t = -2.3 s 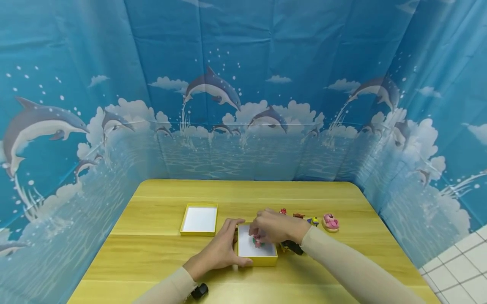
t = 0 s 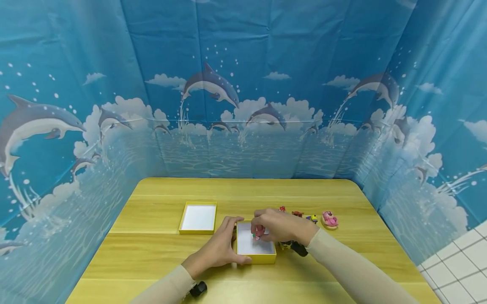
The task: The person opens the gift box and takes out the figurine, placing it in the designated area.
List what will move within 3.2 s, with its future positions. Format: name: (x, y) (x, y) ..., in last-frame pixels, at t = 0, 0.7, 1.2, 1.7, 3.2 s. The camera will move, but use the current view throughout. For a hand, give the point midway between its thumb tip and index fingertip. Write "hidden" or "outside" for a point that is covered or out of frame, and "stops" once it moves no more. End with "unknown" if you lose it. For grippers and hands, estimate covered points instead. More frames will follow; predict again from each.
small pink bear figurine: (259, 232) (264, 229) (279, 225) (302, 219) (335, 236)
right hand: (264, 238) (268, 235) (279, 228) (301, 224) (339, 239)

